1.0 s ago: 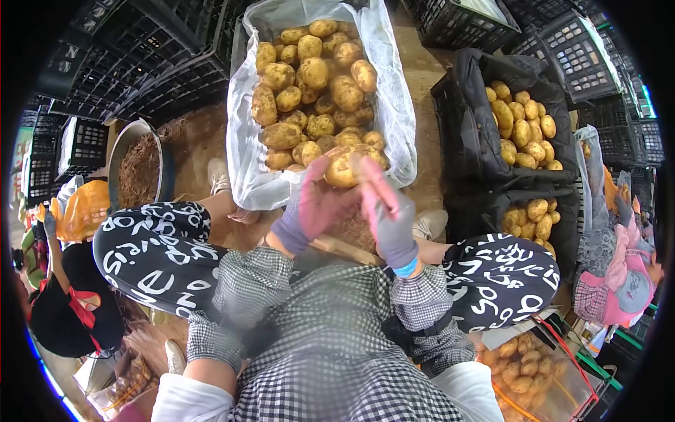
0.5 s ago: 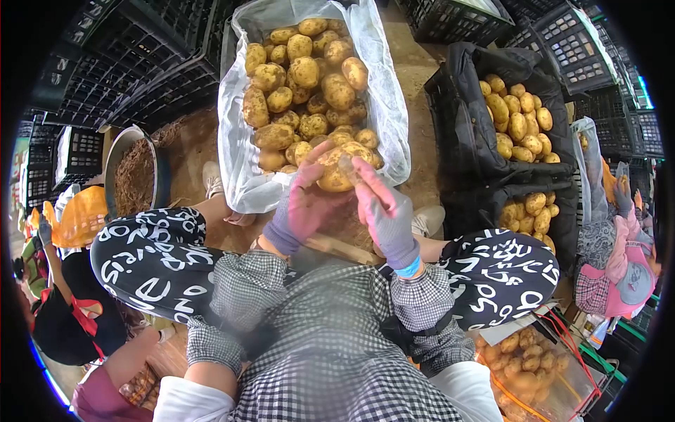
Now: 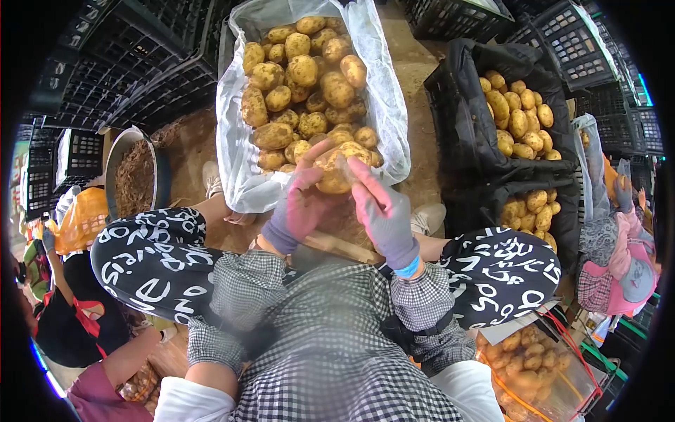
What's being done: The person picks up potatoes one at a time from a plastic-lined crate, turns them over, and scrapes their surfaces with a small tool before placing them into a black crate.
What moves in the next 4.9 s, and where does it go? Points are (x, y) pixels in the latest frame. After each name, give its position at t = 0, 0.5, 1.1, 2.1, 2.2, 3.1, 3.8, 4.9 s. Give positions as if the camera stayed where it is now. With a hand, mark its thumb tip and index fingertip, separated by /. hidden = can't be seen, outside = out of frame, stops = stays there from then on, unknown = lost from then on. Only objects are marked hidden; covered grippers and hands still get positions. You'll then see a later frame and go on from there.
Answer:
round yellow potato: (336, 171) (337, 169) (342, 171) (349, 172) (342, 173) (348, 172) (354, 178) hidden
large oblong potato: (272, 135) (272, 135) (272, 135) (272, 135) (272, 135) (272, 135) (272, 135) (352, 100)
small scraper with green cord: (347, 172) (350, 169) (339, 182) (333, 185) hidden hidden (372, 154) hidden
left hand: (319, 170)/(332, 142) (327, 174)/(334, 144) (342, 194)/(334, 145) (347, 201)/(338, 149) (345, 199)/(337, 146) (341, 188)/(337, 145) (327, 174)/(340, 153) (364, 130)/(351, 82)
right hand: (365, 183)/(364, 155) (364, 185)/(363, 158) (355, 190)/(353, 165) (357, 192)/(348, 166) (366, 188)/(357, 163) (356, 192)/(366, 151) (382, 172)/(369, 155) (631, 261)/(638, 251)

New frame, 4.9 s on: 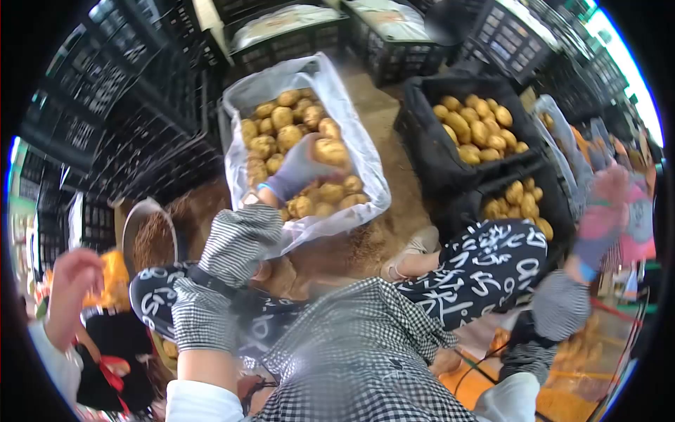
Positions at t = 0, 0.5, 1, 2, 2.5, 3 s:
large oblong potato: (331, 153) (336, 196) (337, 191) (342, 195) (381, 149) (410, 120)
small scraper with green cord: hidden (350, 171) hidden hidden (386, 181) (414, 162)
left hand: (343, 171)/(328, 140) (349, 213)/(329, 168) (250, 143)/(267, 135) (275, 157)/(292, 143) (301, 172)/(323, 166) (308, 172)/(327, 165)
right hand: (594, 186)/(599, 175) (339, 211)/(340, 180) (342, 213)/(344, 183) (353, 213)/(354, 182) (380, 168)/(387, 141) (417, 147)/(423, 125)

